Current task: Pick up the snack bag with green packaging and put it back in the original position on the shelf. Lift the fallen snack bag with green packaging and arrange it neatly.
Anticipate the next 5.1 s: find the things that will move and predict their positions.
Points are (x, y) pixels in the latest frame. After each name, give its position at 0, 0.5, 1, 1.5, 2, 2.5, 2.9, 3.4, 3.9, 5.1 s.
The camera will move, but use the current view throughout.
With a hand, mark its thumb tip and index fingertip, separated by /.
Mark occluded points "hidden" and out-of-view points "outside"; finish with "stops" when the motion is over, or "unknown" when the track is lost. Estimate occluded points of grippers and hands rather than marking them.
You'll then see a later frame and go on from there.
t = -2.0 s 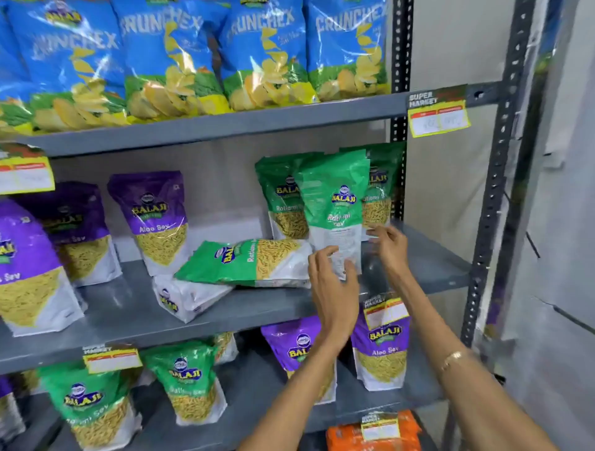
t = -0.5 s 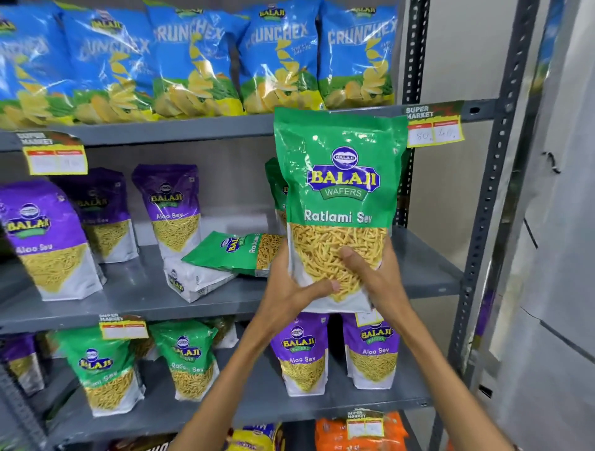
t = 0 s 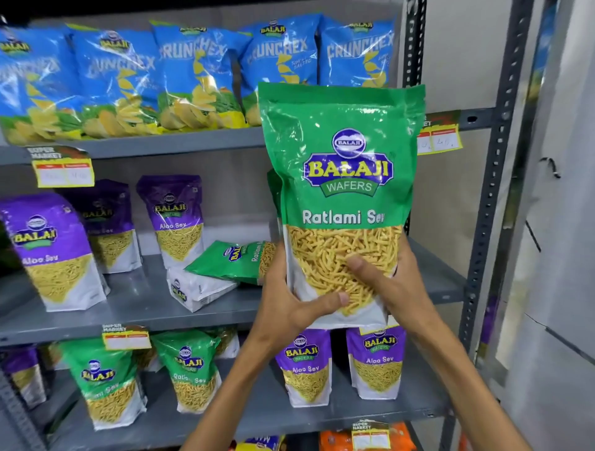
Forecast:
green Ratlami Sev snack bag: (342, 205) (383, 229) (388, 219) (394, 219) stops
green Ratlami Sev snack bag: (238, 262) (238, 262) (238, 262) (238, 262) (259, 263) (258, 251) (256, 234) (262, 224) (307, 236) (308, 227)
left hand: (341, 289)/(310, 243) (388, 284)/(369, 250) (393, 266)/(375, 242) (362, 269)/(344, 247) (282, 246)/(266, 280) (249, 267)/(250, 270) (226, 273)/(226, 260) (224, 276)/(209, 235) (289, 268)/(285, 249) (198, 249)/(194, 239)
right hand: (352, 267)/(363, 223) (388, 259)/(395, 245) (395, 263)/(401, 245) (391, 260)/(404, 249) (268, 236)/(276, 242) (272, 268)/(288, 253) (249, 292)/(288, 253) (261, 295)/(301, 247) (304, 280)/(326, 250) (244, 271)/(256, 294)

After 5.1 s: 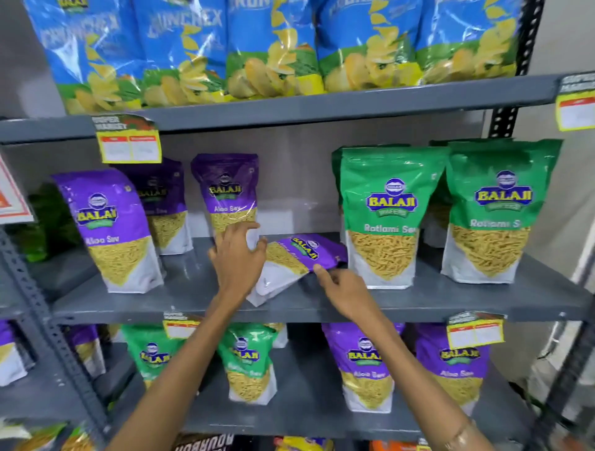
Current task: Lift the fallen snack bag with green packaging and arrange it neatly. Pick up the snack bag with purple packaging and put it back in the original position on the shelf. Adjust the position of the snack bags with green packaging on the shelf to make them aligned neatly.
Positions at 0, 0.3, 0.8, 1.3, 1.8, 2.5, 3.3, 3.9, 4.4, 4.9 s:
purple Aloo Sev snack bag: (293, 263) (276, 265) (260, 260) (199, 232) (198, 234) (211, 227) (213, 224) (207, 224) stops
left hand: (263, 239)/(257, 226) (253, 245)/(248, 261) (255, 281)/(257, 267) (195, 312)/(176, 253) (197, 305)/(177, 256) (206, 278)/(200, 250) (206, 290)/(198, 259) (204, 280)/(176, 255) (362, 287)/(335, 243) (375, 267)/(355, 242)
right hand: (314, 266)/(326, 293) (282, 256)/(307, 272) (283, 271)/(288, 263) (243, 281)/(256, 248) (201, 301)/(228, 252) (211, 268)/(234, 246) (215, 279)/(236, 252) (235, 281)/(245, 267) (391, 275)/(422, 259) (390, 261)/(400, 241)

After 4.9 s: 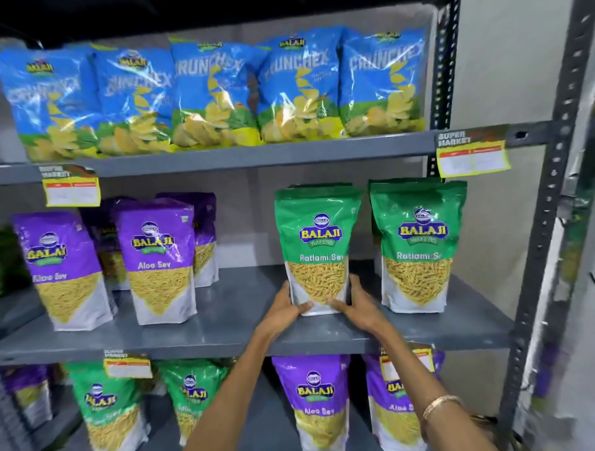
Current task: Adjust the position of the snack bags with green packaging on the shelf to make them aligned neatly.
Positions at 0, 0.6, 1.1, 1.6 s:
left hand: (315, 306)/(301, 281) (316, 323)/(301, 289) (399, 305)/(368, 271) (415, 308)/(382, 282)
right hand: (328, 300)/(341, 280) (327, 313)/(349, 283) (420, 279)/(448, 269) (428, 298)/(438, 283)

